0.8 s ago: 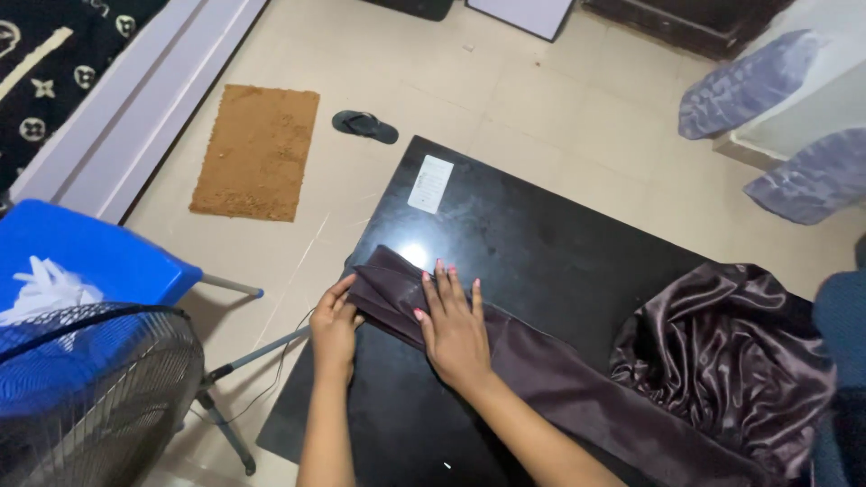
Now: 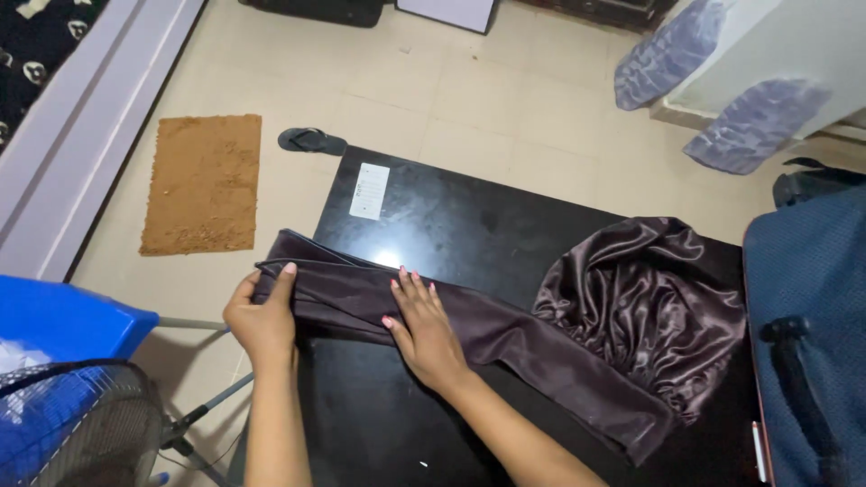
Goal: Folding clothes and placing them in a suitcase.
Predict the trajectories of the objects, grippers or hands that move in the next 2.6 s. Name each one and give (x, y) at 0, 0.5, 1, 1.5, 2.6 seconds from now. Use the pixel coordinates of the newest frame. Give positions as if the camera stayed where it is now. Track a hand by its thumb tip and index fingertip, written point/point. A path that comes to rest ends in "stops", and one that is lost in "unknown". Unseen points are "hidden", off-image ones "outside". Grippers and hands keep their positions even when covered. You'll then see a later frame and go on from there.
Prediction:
dark purple satin bonnet with long band: (589, 345) (588, 350) (603, 361) (605, 360) (589, 355)
left hand: (294, 268)/(281, 273) (346, 234)/(330, 229) (440, 320)/(441, 293) (554, 383)/(538, 359) (417, 303)/(404, 314)
right hand: (389, 322)/(398, 281) (405, 393)/(417, 344) (470, 319)/(443, 314) (586, 335)/(529, 357) (543, 386)/(548, 365)

